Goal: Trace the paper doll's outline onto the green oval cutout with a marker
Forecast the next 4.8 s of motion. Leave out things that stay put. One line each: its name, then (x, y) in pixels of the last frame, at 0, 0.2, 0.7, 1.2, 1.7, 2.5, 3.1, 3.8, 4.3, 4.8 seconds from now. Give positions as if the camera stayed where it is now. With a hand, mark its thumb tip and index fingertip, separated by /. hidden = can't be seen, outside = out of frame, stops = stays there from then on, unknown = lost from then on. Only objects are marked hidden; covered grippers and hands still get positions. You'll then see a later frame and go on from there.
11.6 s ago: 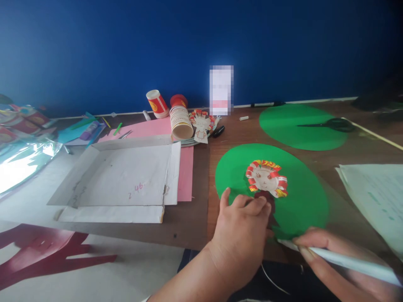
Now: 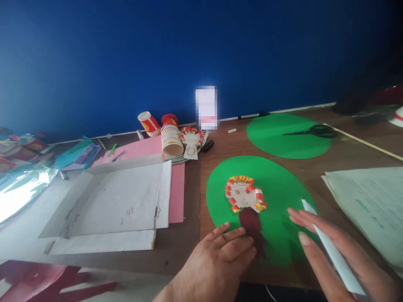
paper doll with maroon dress: (247, 208) (250, 208) (252, 207) (252, 208) (253, 208) (252, 209) (238, 200) (241, 210) (236, 230) (188, 227)
white marker: (332, 248) (332, 248) (328, 248) (328, 249) (332, 253) (315, 246) (315, 246) (292, 218) (292, 272) hidden
left hand: (246, 263)/(258, 252) (243, 262)/(259, 251) (243, 260)/(263, 248) (253, 268)/(264, 248) (252, 266)/(264, 248) (249, 266)/(263, 250) (213, 245)/(235, 232) (255, 283)/(244, 252) (211, 269)/(222, 273) (159, 259)/(159, 267)
right hand: (304, 239)/(297, 216) (309, 238)/(300, 214) (303, 239)/(294, 217) (301, 240)/(293, 218) (307, 240)/(297, 222) (296, 237)/(286, 218) (294, 240)/(287, 219) (275, 225)/(273, 196) (280, 275)/(264, 246) unknown

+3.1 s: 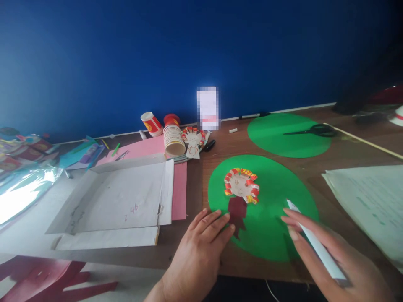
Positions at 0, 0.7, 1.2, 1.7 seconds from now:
paper doll with maroon dress: (239, 197) (243, 208) (238, 226) (192, 221)
white marker: (316, 242) (294, 214) (293, 267) hidden
left hand: (215, 241)/(237, 229) (257, 277)/(246, 248) (214, 263)/(225, 267) (164, 251)/(164, 258)
right hand: (296, 236)/(288, 216) (277, 221)/(274, 194) (282, 271)/(266, 242) unknown

